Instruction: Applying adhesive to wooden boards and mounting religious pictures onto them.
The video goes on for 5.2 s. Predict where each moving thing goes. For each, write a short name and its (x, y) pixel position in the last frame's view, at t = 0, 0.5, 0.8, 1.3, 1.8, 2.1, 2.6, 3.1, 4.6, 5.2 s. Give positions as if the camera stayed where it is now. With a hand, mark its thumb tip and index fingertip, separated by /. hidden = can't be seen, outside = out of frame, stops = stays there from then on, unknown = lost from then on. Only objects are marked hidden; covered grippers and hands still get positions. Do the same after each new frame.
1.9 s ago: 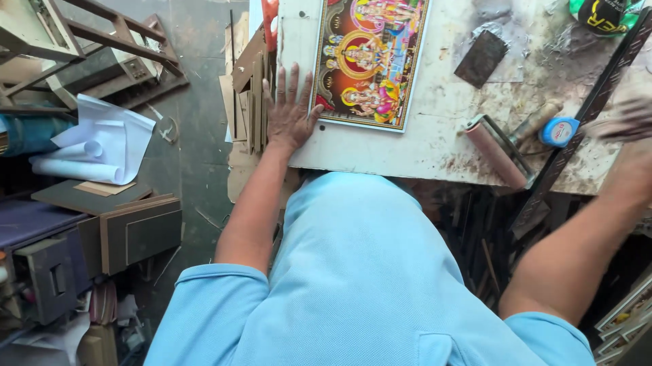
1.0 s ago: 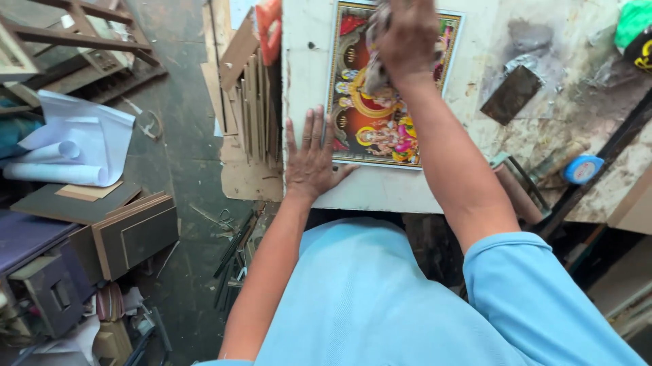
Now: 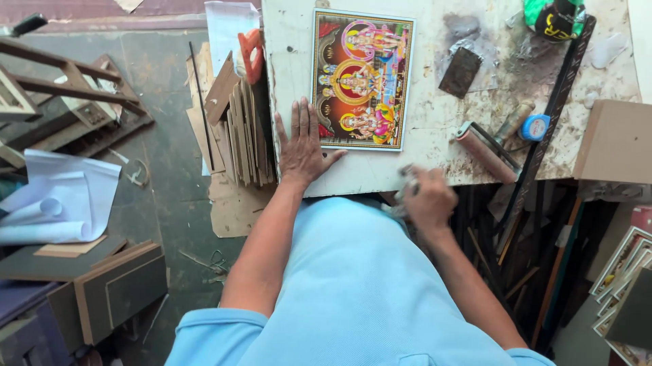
dirty checkered rag: (403, 193) (387, 69) (384, 69) (392, 37) (387, 87) (363, 188) (354, 78) (378, 158) (444, 143) (444, 143)
board with colorful deity picture: (362, 81) (362, 81) (362, 81) (362, 81) (362, 81) (362, 81) (362, 81) (362, 81) outside outside
left hand: (346, 153)/(308, 105) (347, 154)/(306, 107) (347, 150)/(305, 104) (345, 147)/(301, 100) (346, 147)/(303, 99) (346, 152)/(302, 104) (332, 151)/(308, 110) (335, 152)/(305, 106) (600, 141)/(602, 129) (645, 178)/(648, 147)
right hand: (408, 177)/(415, 167) (405, 26)/(422, 13) (395, 20)/(419, 12) outside (383, 67)/(391, 58) (364, 177)/(369, 165) (358, 72)/(372, 58) (391, 152)/(397, 135) outside/(633, 223) (622, 290)/(618, 302)

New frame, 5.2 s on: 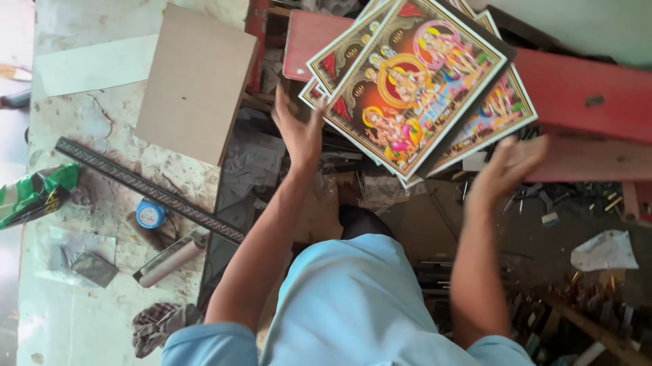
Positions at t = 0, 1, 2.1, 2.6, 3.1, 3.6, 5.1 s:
board with colorful deity picture: (416, 83) (425, 112) (367, 285) outside outside outside outside
stack of deity picture boards: (428, 94) (430, 114) (346, 280) outside outside outside outside
left hand: (326, 106)/(291, 88) (387, 146)/(373, 141) (316, 294)/(290, 266) outside outside outside outside
right hand: (512, 139)/(542, 136) (482, 69)/(483, 57) (392, 306)/(380, 267) outside outside outside outside

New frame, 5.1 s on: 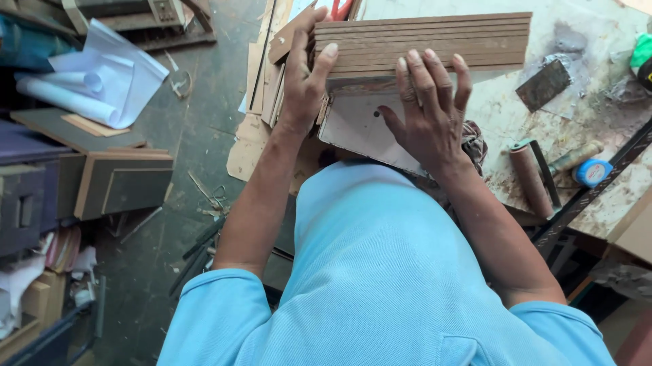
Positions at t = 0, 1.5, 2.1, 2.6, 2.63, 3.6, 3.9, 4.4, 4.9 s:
dirty checkered rag: (473, 145) (473, 145) (473, 145) (473, 145) (473, 145) (473, 145) (473, 145) (447, 166) (382, 140)
board with colorful deity picture: (420, 75) (413, 107) (413, 110) (408, 94) (407, 94) (411, 72) (409, 79) (409, 91) (367, 101)
stack of deity picture boards: (421, 46) (415, 46) (416, 45) (408, 44) (406, 44) (413, 47) (411, 51) (404, 68) (364, 96)
left hand: (332, 51)/(325, 14) (325, 40)/(326, 14) (323, 40)/(326, 7) (312, 30)/(323, 6) (310, 28)/(323, 6) (346, 84)/(321, 25) (339, 90)/(315, 34) (358, 122)/(326, 75) (321, 126)/(320, 119)
right hand: (379, 107)/(401, 65) (377, 107)/(393, 92) (377, 112)/(381, 77) (369, 94)/(380, 67) (369, 94)/(380, 66) (389, 93)/(382, 80) (497, 48)/(498, 32) (443, 195)/(451, 160) (391, 171)/(384, 138)

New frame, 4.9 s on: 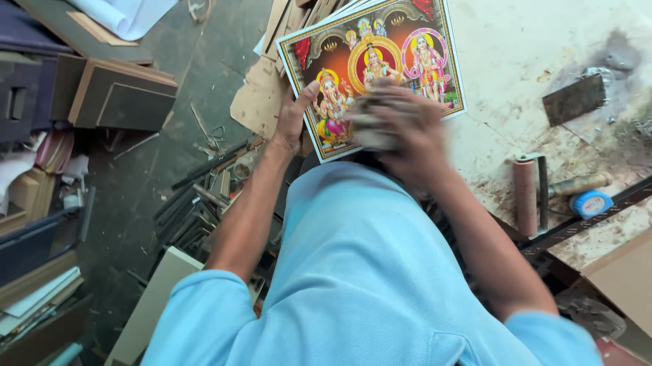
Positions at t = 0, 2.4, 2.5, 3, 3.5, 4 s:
dirty checkered rag: (375, 120) hidden (238, 43) (86, 314) outside outside
board with colorful deity picture: (371, 73) (258, 350) (261, 332) outside outside outside
stack of deity picture boards: (369, 67) (248, 361) (252, 342) outside outside outside
left hand: (315, 86)/(317, 80) outside (275, 358)/outside outside outside outside

